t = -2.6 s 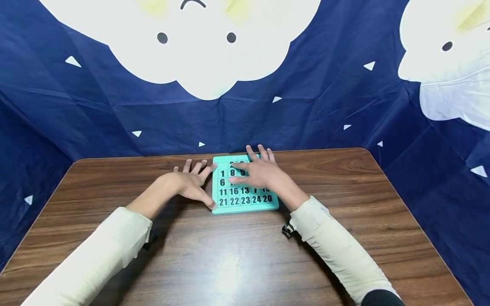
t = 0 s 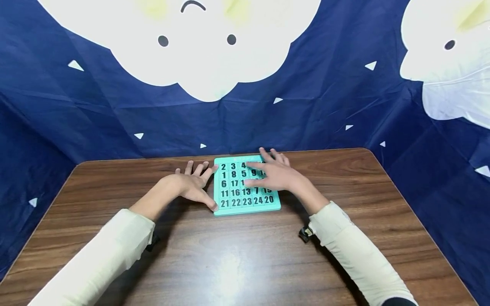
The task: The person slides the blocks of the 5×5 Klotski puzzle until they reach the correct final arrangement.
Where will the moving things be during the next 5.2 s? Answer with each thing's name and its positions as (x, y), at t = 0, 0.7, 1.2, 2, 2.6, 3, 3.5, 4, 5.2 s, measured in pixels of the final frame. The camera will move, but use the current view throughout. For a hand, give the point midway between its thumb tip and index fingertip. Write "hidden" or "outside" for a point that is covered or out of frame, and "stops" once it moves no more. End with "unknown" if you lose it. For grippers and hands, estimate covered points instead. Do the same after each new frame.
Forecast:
right hand: (239, 174) (244, 180) (235, 180) (231, 181) (235, 182) (235, 183) unknown

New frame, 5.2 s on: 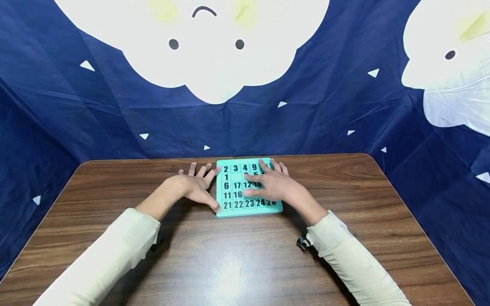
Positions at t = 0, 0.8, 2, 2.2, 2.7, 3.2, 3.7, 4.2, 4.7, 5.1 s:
teal number 2 tile: (226, 169) (226, 169) (226, 169) (226, 169) (228, 168) (236, 168) stops
teal number 3 tile: (236, 168) (236, 168) (236, 168) (239, 167) (241, 167) (244, 167) stops

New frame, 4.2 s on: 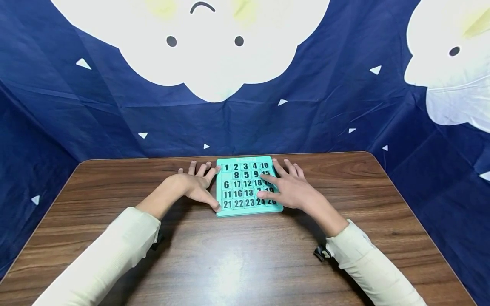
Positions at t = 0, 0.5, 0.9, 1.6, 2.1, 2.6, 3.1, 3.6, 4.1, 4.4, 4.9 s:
teal number 5 tile: (247, 174) (247, 174) (247, 174) (247, 174) (247, 174) (247, 174) (247, 174) (247, 174) (247, 174) (255, 174) (256, 174)
teal number 6 tile: (227, 184) (227, 184) (227, 184) (228, 184) (238, 177) stops
teal number 17 tile: (237, 184) (237, 184) (237, 184) (237, 184) (237, 184) (228, 185) stops
teal number 18 tile: (257, 183) (257, 183) (257, 183) hidden hidden hidden hidden (250, 183) stops
right hand: (252, 185) (250, 185) (250, 187) (222, 195) (224, 188) (222, 195) (227, 192) (237, 191) (245, 190) (241, 183) (243, 192)

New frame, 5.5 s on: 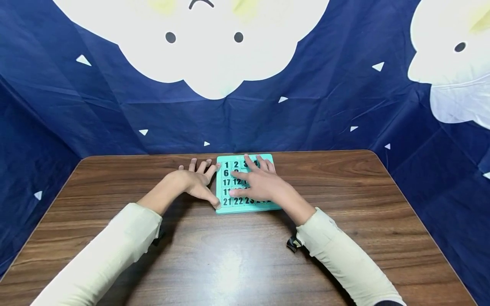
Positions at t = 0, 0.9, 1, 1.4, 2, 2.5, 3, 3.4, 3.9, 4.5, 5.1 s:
teal number 2 tile: (236, 165) (236, 165) (236, 165) (236, 165) (236, 164) (226, 165) stops
teal number 3 tile: (246, 164) (246, 164) (246, 164) (246, 164) (246, 164) (246, 163) (236, 165) stops
teal number 4 tile: (256, 163) (256, 163) (256, 163) (256, 163) (256, 163) (256, 163) (253, 164) (251, 164) (245, 164) stops

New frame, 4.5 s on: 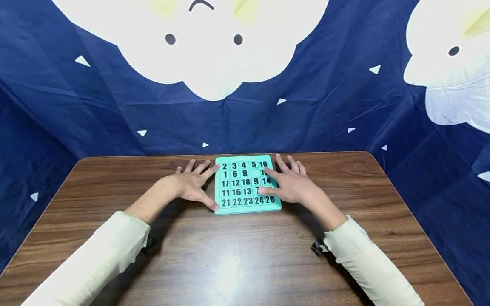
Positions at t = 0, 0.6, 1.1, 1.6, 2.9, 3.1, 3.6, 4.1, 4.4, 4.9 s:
teal number 6 tile: (235, 173) (235, 173) (235, 173) (235, 173) (235, 173) (235, 173) (235, 173) (235, 173) (235, 173) (252, 172)
teal number 8 tile: (245, 173) (245, 173) (246, 173) (255, 172) (255, 172) (255, 172) (255, 172) (255, 172) (255, 174) (256, 176)
teal number 9 tile: (256, 181) (256, 181) (256, 181) (256, 181) (256, 181) (256, 181) (256, 181) (252, 181) (245, 181) (245, 181)
teal number 18 tile: (246, 182) (246, 182) (246, 182) (246, 182) (245, 181) (244, 181) (237, 182) stops
right hand: (255, 179) (252, 193) (237, 182) (237, 181) (228, 183) (233, 186) (235, 189) (235, 186) (245, 184) (236, 181)

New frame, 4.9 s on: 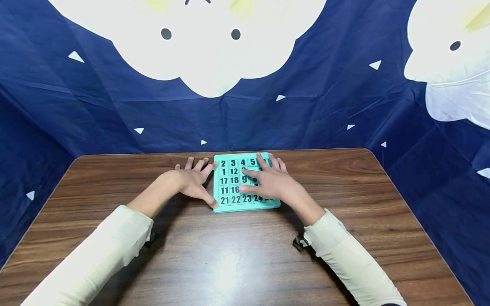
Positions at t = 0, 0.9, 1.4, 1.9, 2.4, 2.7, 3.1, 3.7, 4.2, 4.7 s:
teal number 4 tile: (243, 162) (243, 162) (243, 162) (243, 162) (243, 162) (243, 162) (243, 162) (243, 162) (250, 162) (252, 160)
teal number 12 tile: (234, 172) (240, 171) (244, 171) (244, 171) (244, 171) (237, 171) stops
teal number 15 tile: (263, 170) (263, 170) (263, 170) (263, 170) (263, 169) (257, 170) (253, 170) (253, 170) (253, 170) hidden

